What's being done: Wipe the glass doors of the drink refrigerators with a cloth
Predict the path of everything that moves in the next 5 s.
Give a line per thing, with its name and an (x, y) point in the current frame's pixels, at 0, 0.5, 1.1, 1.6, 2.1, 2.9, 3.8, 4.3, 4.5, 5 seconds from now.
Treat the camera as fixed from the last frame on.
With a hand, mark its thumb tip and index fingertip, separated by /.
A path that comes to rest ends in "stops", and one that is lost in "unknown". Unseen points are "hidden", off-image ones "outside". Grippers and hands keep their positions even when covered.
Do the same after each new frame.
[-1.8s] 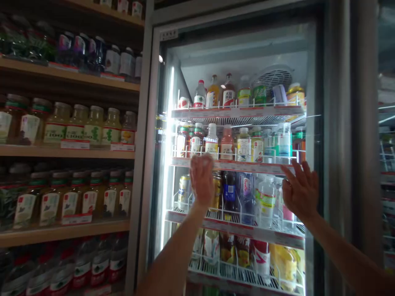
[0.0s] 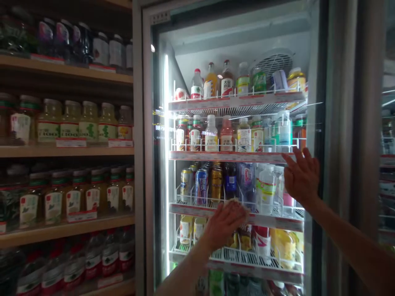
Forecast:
small beige wiping cloth: (237, 211) (206, 179) (224, 171) (197, 154) (189, 140) (244, 149) (188, 113) (174, 115) (219, 121) (232, 128)
left hand: (229, 221)/(241, 213) (210, 190)/(212, 178) (217, 181)/(226, 171) (202, 164)/(205, 152) (197, 151)/(198, 138) (240, 158)/(249, 150) (200, 120)/(200, 107) (189, 118)/(189, 105) (220, 130)/(225, 119) (232, 137)/(238, 126)
right hand: (284, 168)/(282, 155) (284, 168)/(281, 156) (285, 169)/(282, 155) (284, 168)/(282, 155) (283, 168)/(281, 154) (282, 169)/(281, 154) (241, 136)/(237, 121) (251, 133)/(250, 114) (253, 133)/(251, 116) (256, 135)/(253, 123)

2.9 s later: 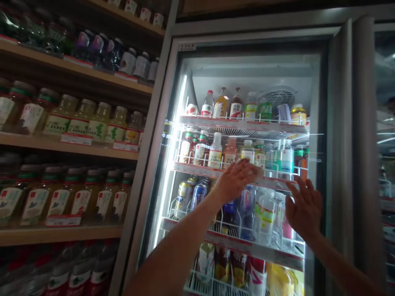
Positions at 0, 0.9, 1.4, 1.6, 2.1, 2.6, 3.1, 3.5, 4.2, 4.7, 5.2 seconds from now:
small beige wiping cloth: (249, 170) (200, 128) (186, 128) (229, 140) (240, 148) (226, 150) (204, 159) (180, 157) (210, 193) (186, 195) (182, 215)
left hand: (245, 179)/(255, 173) (210, 136)/(212, 124) (200, 133)/(202, 121) (228, 149)/(234, 139) (239, 157)/(246, 148) (227, 161)/(233, 151) (207, 172)/(214, 160) (191, 167)/(192, 154) (207, 202)/(217, 192) (188, 211)/(195, 198) (184, 229)/(191, 217)
right hand: (286, 196)/(286, 181) (248, 157)/(245, 143) (259, 156)/(259, 139) (260, 157)/(259, 141) (262, 159)/(260, 146) stops

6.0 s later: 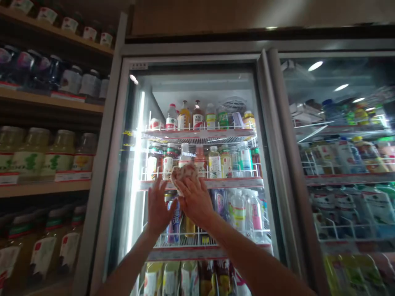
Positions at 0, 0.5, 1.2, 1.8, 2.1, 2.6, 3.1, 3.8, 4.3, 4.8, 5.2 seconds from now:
small beige wiping cloth: (185, 176) (263, 138) (212, 164) (232, 175) (226, 179) (234, 184) (243, 195) (239, 222) (242, 232) (264, 237) (244, 262)
left hand: (177, 194)/(166, 177) (161, 188)/(151, 174) (164, 190)/(157, 176) (177, 201)/(168, 185) unknown
right hand: (179, 195)/(176, 180) (249, 143)/(251, 133) (218, 177)/(212, 165) (230, 191)/(226, 175) (227, 196)/(224, 179) (231, 201)/(230, 184) (237, 214)/(238, 196) (240, 239)/(235, 223) (243, 253)/(238, 235) (256, 261)/(253, 243) (246, 285)/(237, 264)

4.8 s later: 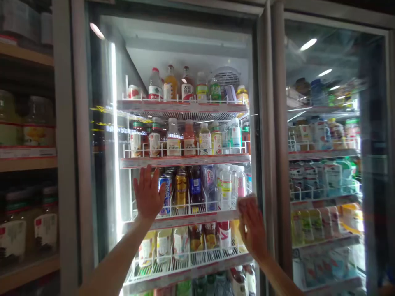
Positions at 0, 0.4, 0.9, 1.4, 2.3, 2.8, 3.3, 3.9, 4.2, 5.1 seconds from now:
small beige wiping cloth: (248, 203) (229, 223) (251, 183) (238, 167) (230, 156) (216, 164) (206, 155) (228, 135) (212, 127) (229, 106)
left hand: (165, 183)/(158, 168) (165, 183)/(158, 168) (165, 184)/(158, 168) (164, 184)/(158, 169) (163, 183)/(158, 169) (163, 184)/(158, 169) (162, 183)/(157, 170) (161, 184)/(157, 170) (162, 184)/(157, 169) (151, 153)/(139, 138)
right hand: (239, 221)/(238, 208) (230, 239)/(223, 225) (239, 200)/(243, 186) (231, 183)/(232, 169) (227, 171)/(226, 157) (221, 176)/(216, 162) (214, 164)/(208, 149) (223, 147)/(220, 133) (213, 140)/(209, 126) (221, 120)/(221, 106)

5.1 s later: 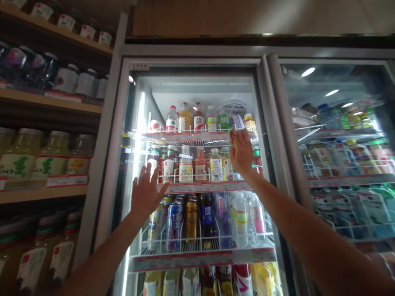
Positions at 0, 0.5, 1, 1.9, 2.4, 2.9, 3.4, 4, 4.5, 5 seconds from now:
small beige wiping cloth: (238, 136) (233, 132) (230, 124) (208, 135) (175, 132) (157, 150) (194, 159) (223, 179) (241, 195) (278, 212)
left hand: (167, 181)/(158, 166) (167, 181)/(158, 166) (165, 182)/(158, 167) (150, 173)/(147, 159) (122, 172)/(119, 158) (110, 175)/(109, 161) (156, 196)/(157, 178) (171, 226)/(167, 205) (181, 241)/(174, 218) (186, 259)/(177, 235)
right hand: (232, 148)/(231, 135) (227, 144)/(225, 131) (222, 138)/(218, 125) (200, 150)/(196, 135) (168, 149)/(163, 134) (156, 165)/(145, 151) (192, 178)/(184, 164) (218, 199)/(214, 182) (237, 216)/(234, 197) (271, 234)/(272, 213)

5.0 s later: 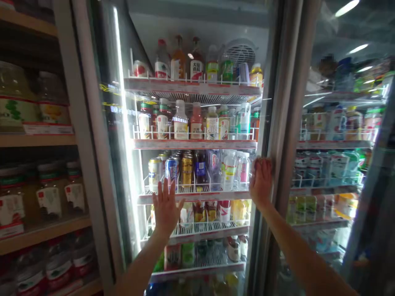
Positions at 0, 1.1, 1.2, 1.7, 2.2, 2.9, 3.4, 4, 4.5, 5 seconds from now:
small beige wiping cloth: (262, 166) (227, 194) (222, 209) (217, 189) (218, 174) (202, 196) (204, 184) (226, 165) (256, 175) (229, 185)
left hand: (182, 197)/(174, 181) (182, 214)/(177, 199) (182, 214)/(178, 199) (179, 211)/(174, 196) (175, 206)/(170, 190) (177, 198)/(167, 181) (179, 200)/(168, 182) (186, 197)/(179, 180) stops
right hand: (253, 181)/(257, 167) (225, 205)/(219, 194) (223, 214)/(215, 204) (217, 198)/(212, 187) (214, 191)/(208, 179) (209, 199)/(198, 190) (207, 193)/(198, 185) (221, 186)/(215, 175) (249, 190)/(249, 177) (232, 193)/(227, 183)

